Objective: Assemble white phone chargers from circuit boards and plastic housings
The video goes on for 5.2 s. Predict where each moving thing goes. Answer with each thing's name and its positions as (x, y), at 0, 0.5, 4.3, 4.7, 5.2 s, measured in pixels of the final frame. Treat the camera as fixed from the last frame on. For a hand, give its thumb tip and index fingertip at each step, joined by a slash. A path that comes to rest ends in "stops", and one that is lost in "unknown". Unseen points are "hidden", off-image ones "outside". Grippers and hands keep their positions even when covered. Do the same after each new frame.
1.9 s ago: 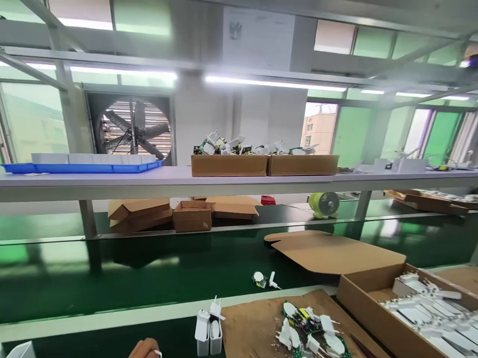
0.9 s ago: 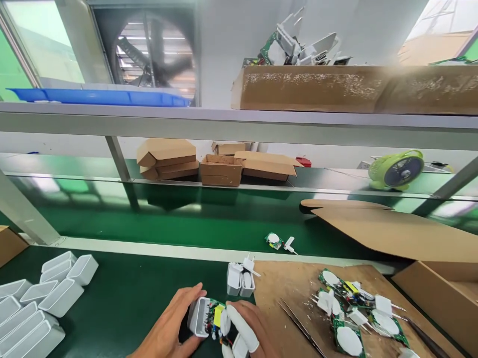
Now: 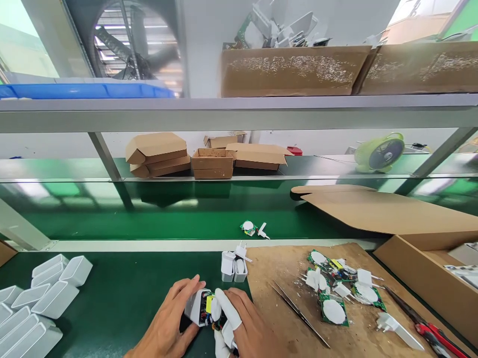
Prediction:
white plastic charger housing: (196, 307) (195, 308) (210, 304) (213, 316) (207, 310)
green circuit board with white plug: (211, 307) (210, 308) (211, 296) (209, 307) (206, 304)
left hand: (186, 316)/(197, 280) (189, 316)/(198, 281) (211, 331)/(211, 289) (212, 335)/(210, 292) (203, 313)/(200, 291)
right hand: (233, 330)/(218, 297) (235, 334)/(216, 294) (237, 322)/(218, 318) (237, 332)/(216, 319) (225, 317)/(208, 303)

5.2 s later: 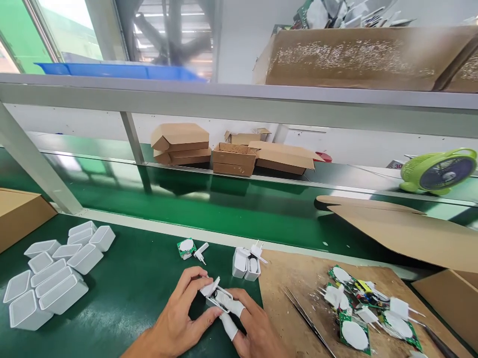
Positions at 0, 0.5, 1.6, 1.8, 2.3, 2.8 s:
white plastic charger housing: (217, 302) (216, 303) (218, 300) (219, 298) (222, 301) (230, 262)
left hand: (213, 304)/(213, 282) (221, 318)/(210, 273) (213, 310)/(213, 270) (211, 311)/(216, 279) (212, 311)/(222, 294) (230, 270)/(236, 263)
right hand: (234, 314)/(219, 296) (225, 313)/(217, 296) (223, 312)/(229, 293) (229, 311)/(223, 299) (241, 308)/(232, 295) unknown

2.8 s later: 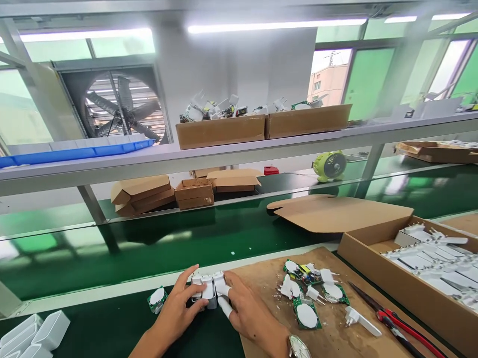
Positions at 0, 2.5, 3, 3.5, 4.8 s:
green circuit board with white plug: (158, 299) (164, 316) hidden hidden (193, 328)
white plastic charger housing: (51, 330) (51, 330) (51, 330) (93, 309) (184, 343)
left hand: (201, 298)/(205, 289) (165, 326)/(166, 296) (151, 318)/(154, 296) (101, 310)/(95, 321) (185, 348)/(181, 305)

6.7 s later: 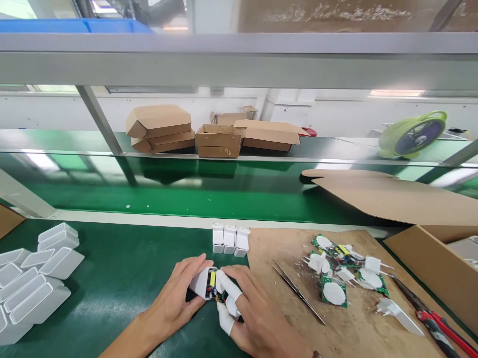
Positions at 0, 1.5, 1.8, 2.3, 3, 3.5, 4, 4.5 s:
green circuit board with white plug: (214, 283) (204, 284) (203, 283) (208, 280) (214, 273) (207, 273) hidden hidden
white plastic charger housing: (200, 283) (193, 292) (192, 291) (208, 288) (212, 282) (208, 282) (209, 296) (207, 283)
left hand: (203, 291)/(204, 257) (206, 304)/(206, 258) (203, 298)/(210, 265) (206, 266)/(194, 278) (184, 264)/(188, 250) (205, 286)/(205, 266) (214, 305)/(202, 262) (214, 309)/(212, 271)
right hand: (229, 299)/(220, 293) (220, 297)/(206, 285) (221, 295)/(204, 287) (230, 305)/(217, 300) (226, 293)/(212, 286) (224, 295)/(209, 280) (221, 282)/(212, 279) (218, 294)/(216, 276)

